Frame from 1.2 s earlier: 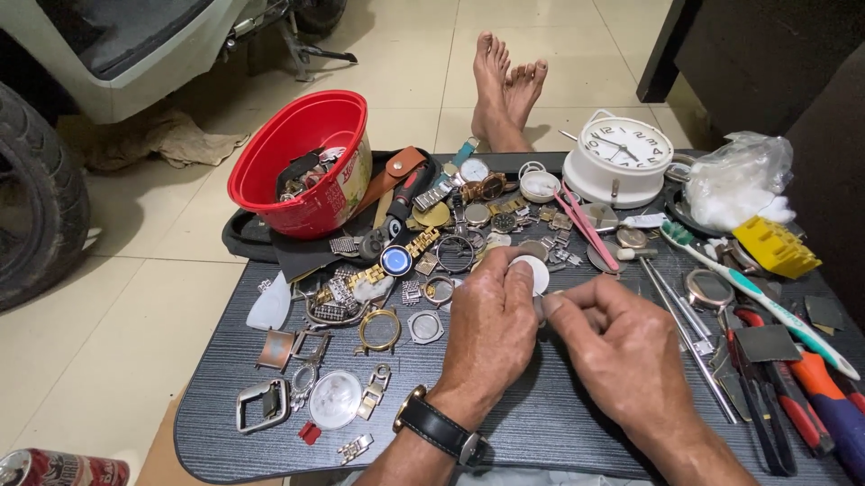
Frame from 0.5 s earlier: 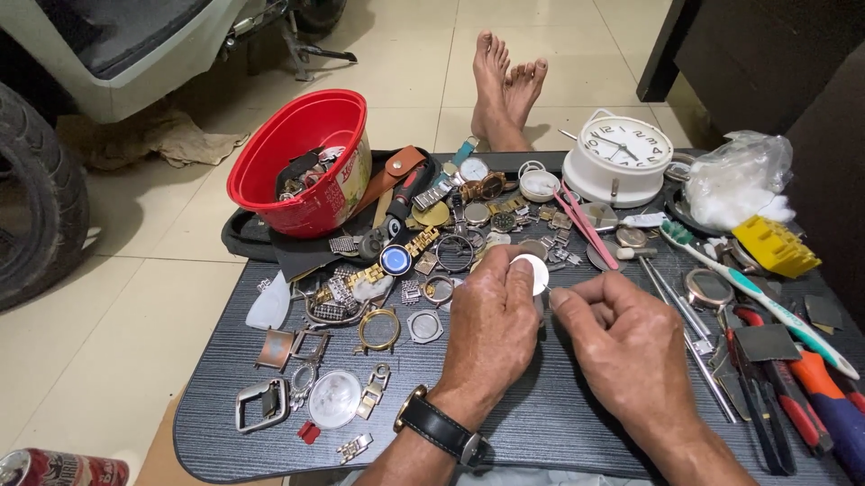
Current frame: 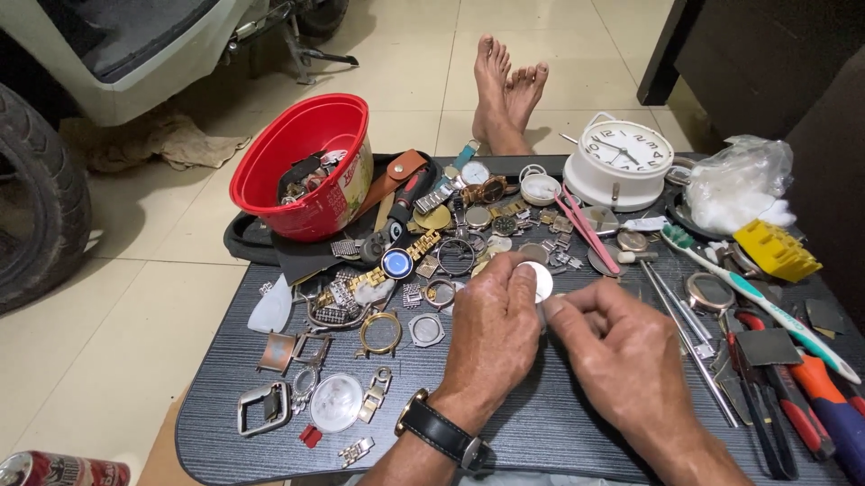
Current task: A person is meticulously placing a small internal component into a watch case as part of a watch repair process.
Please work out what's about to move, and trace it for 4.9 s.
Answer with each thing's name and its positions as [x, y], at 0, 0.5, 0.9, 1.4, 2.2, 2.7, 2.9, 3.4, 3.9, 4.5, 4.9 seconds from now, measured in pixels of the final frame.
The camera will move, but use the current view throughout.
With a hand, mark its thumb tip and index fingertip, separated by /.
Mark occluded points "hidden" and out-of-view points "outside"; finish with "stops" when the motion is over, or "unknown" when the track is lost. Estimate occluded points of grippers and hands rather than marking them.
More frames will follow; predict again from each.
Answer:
left hand: [529, 274]/[543, 261] [533, 275]/[543, 260] [535, 278]/[548, 267] [538, 281]/[552, 289] [536, 279]/[549, 268] [537, 280]/[549, 273] [535, 279]/[548, 268] [537, 278]/[550, 278] [541, 275]/[542, 263] stops
right hand: [558, 315]/[559, 323] [562, 311]/[564, 326] [571, 307]/[576, 324] [572, 303]/[572, 315] [572, 307]/[577, 323] [573, 305]/[576, 318] [573, 307]/[577, 323] [573, 312]/[576, 323] [580, 309]/[578, 320] [567, 311]/[572, 324] [567, 313]/[572, 327]

